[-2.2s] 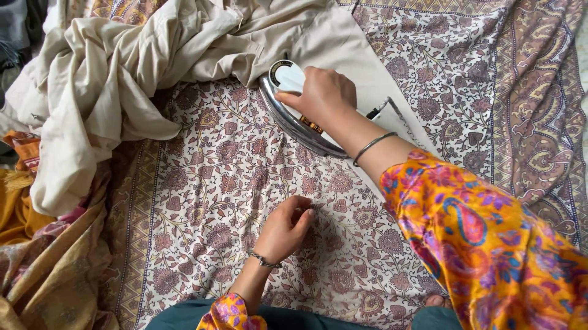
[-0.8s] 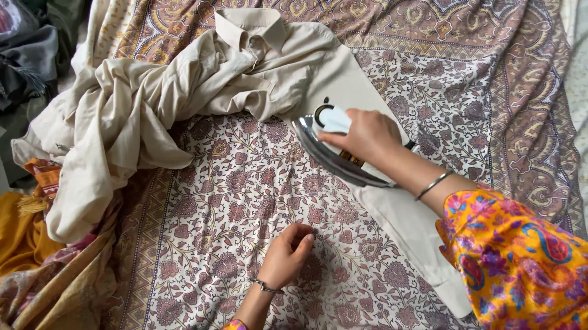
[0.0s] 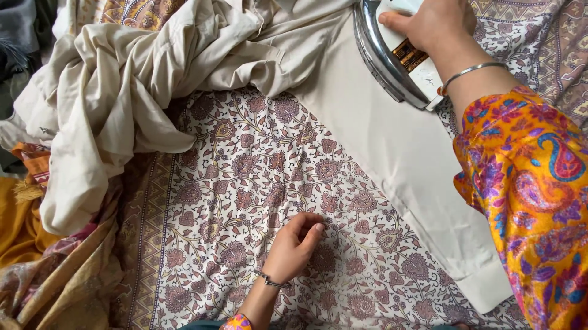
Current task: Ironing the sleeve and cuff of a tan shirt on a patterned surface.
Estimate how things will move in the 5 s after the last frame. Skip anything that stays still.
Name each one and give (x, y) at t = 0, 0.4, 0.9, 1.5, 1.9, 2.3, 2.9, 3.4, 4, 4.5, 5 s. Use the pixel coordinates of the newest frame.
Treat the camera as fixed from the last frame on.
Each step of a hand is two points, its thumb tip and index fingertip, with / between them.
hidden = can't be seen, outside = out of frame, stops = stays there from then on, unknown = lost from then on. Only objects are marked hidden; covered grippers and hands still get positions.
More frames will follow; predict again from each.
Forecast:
white and chrome clothes iron: (400, 50) (415, 115) (458, 224) (440, 212) (375, 128) (421, 201) (536, 257) (534, 248) (432, 168) (418, 103) (469, 217)
left hand: (320, 227)/(320, 222) (318, 227)/(317, 220) (314, 227)/(314, 222) (319, 231)/(319, 225) (317, 238)/(317, 229) (315, 237)/(318, 231) (313, 234)/(317, 228) (311, 235)/(313, 228) (309, 236)/(311, 229) (309, 237)/(310, 230) (303, 231)/(306, 226)
right hand: (383, 18)/(421, 0) (395, 86)/(431, 81) (441, 201)/(474, 194) (421, 189)/(454, 188) (354, 100)/(388, 89) (400, 197)/(418, 180) (555, 268)/(542, 260) (542, 258)/(540, 248) (433, 148)/(443, 144) (429, 55)/(429, 69) (464, 196)/(477, 197)

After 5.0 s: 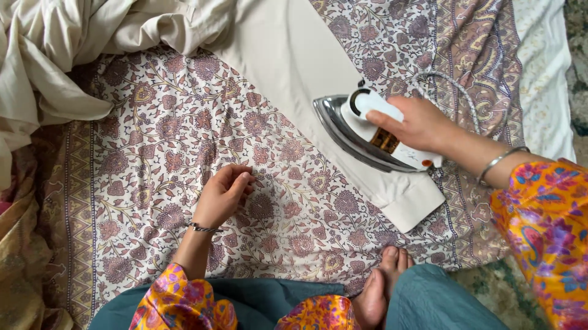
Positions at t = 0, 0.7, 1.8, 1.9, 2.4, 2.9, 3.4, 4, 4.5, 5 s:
white and chrome clothes iron: (372, 131) (393, 173) (466, 100) (464, 66) (463, 83) (441, 81) stops
tan long-sleeved shirt: (152, 26) (152, 26) (152, 26) (152, 26) (152, 26) (152, 26) (138, 28) (140, 73) (169, 122) (196, 178)
left hand: (246, 176)/(251, 173) (242, 174)/(249, 174) (235, 174)/(237, 181) (233, 172)/(235, 179) (229, 169)/(232, 177) (225, 177)/(221, 179) (260, 151)/(254, 151) (261, 166)/(265, 159) (243, 172)/(217, 171) (293, 259)/(293, 246)
right hand: (369, 116)/(385, 120) (392, 192)/(404, 176) (481, 67)/(476, 77) (519, 41)/(489, 58) (503, 96)/(475, 92) (369, 148)/(383, 142) (325, 173)/(328, 148) (300, 165)/(293, 164) (288, 211)/(261, 215) (170, 198)/(160, 187)

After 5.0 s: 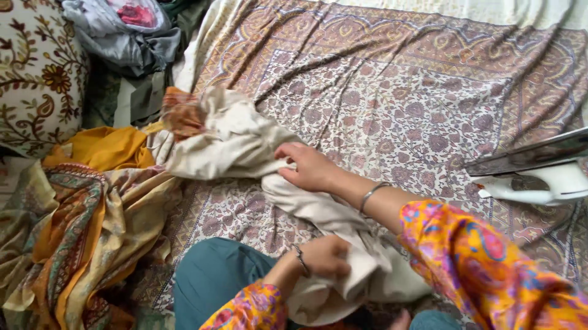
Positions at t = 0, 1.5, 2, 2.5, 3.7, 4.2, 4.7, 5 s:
tan long-sleeved shirt: (289, 183) (336, 144) (328, 156) (332, 154) (296, 147) (288, 145) (295, 143) (301, 146)
left hand: (344, 267)/(346, 259) (313, 264)/(299, 238) (250, 192)/(240, 169) (249, 211)/(253, 199) (262, 195)/(256, 174) (290, 186)/(291, 181) (215, 195)/(231, 178) (321, 285)/(318, 265)
right hand: (283, 177)/(278, 169) (290, 173)/(300, 162) (379, 222)/(375, 227) (343, 139)/(358, 97) (357, 155)/(361, 155) (306, 155)/(305, 153) (373, 94)/(389, 97) (319, 129)/(325, 133)

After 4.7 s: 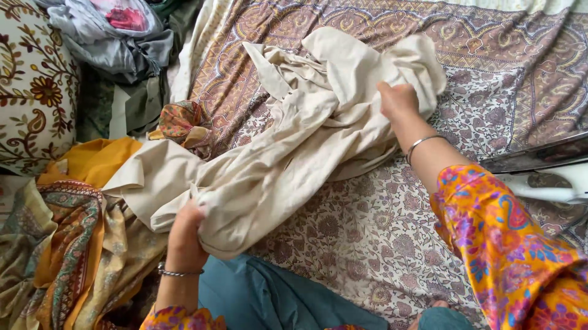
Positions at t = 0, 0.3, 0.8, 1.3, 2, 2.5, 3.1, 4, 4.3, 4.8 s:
tan long-sleeved shirt: (289, 147) (295, 152) (311, 150) (263, 101) (249, 128) (270, 120) (278, 122) (266, 125) (268, 132) (302, 139)
left hand: (206, 211)/(222, 191) (323, 302)/(319, 279) (375, 228)/(362, 194) (244, 98)/(241, 79) (283, 187)/(276, 180) (263, 158)/(261, 168) (308, 146)/(300, 152) (264, 186)/(264, 188) (255, 197)/(251, 198) (309, 166)/(319, 156)
right hand: (371, 88)/(388, 90) (314, 129)/(321, 133) (438, 40)/(414, 41) (459, 158)/(462, 144) (426, 190)/(449, 177) (548, 216)/(544, 213) outside (551, 297)/(550, 283) outside (506, 250)/(509, 246)

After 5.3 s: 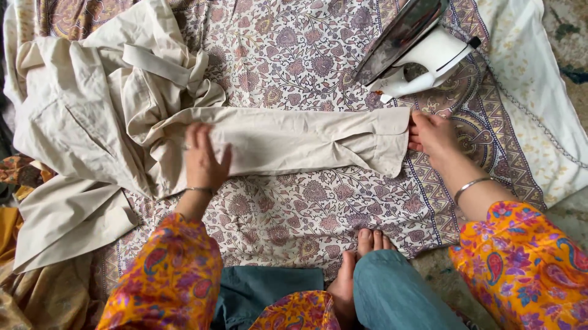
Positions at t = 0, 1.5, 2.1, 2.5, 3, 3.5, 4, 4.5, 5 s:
white and chrome clothes iron: (413, 55) (413, 55) (434, 116) (450, 190) (417, 157) (419, 191) (418, 166) (419, 185) (442, 218)
tan long-sleeved shirt: (147, 128) (160, 121) (154, 123) (171, 118) (171, 121) (157, 130) stops
left hand: (226, 149)/(210, 128) (371, 176)/(379, 132) (343, 154)/(345, 136) (376, 136)/(367, 135) (373, 137)/(358, 142) (365, 158)/(352, 181) (364, 177)/(357, 187) (364, 192)/(359, 202) (354, 191)/(355, 204)
right hand: (413, 114)/(409, 118) (405, 114)/(431, 88) (426, 117)/(463, 99) (426, 203)/(455, 185) (400, 138)/(432, 130) (402, 175)/(431, 161) (405, 141)/(443, 135) (400, 165)/(430, 154) (422, 234)/(441, 210)

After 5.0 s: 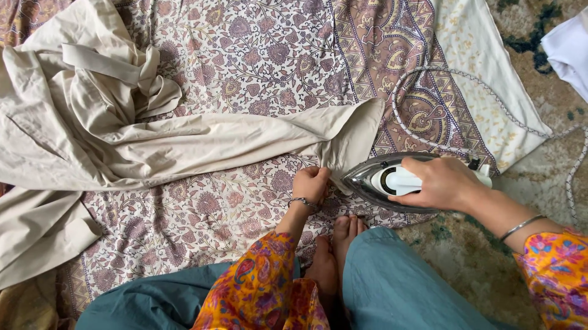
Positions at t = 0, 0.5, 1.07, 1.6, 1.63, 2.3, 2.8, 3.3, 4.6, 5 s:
white and chrome clothes iron: (409, 181) (410, 140) (407, 147) (382, 155) (380, 155) (402, 126) (424, 131) (429, 131) (422, 143) (423, 147)
tan long-sleeved shirt: (110, 133) (114, 133) (113, 137) (108, 141) (108, 141) (116, 127) (129, 121) hidden (139, 114) (140, 113)
left hand: (327, 168)/(330, 181) (335, 175)/(330, 181) (328, 190)/(323, 200) (308, 176)/(314, 186) (307, 175)/(313, 185) (310, 133)/(311, 142) (342, 115)/(335, 88) unknown
right hand: (393, 198)/(407, 173) (387, 127)/(419, 114) (394, 170)/(406, 139) (361, 181)/(373, 157) (359, 178)/(373, 155) (374, 116)/(399, 110) (412, 100)/(434, 109) (417, 101)/(440, 112) (411, 116)/(433, 129) (413, 121)/(430, 131)

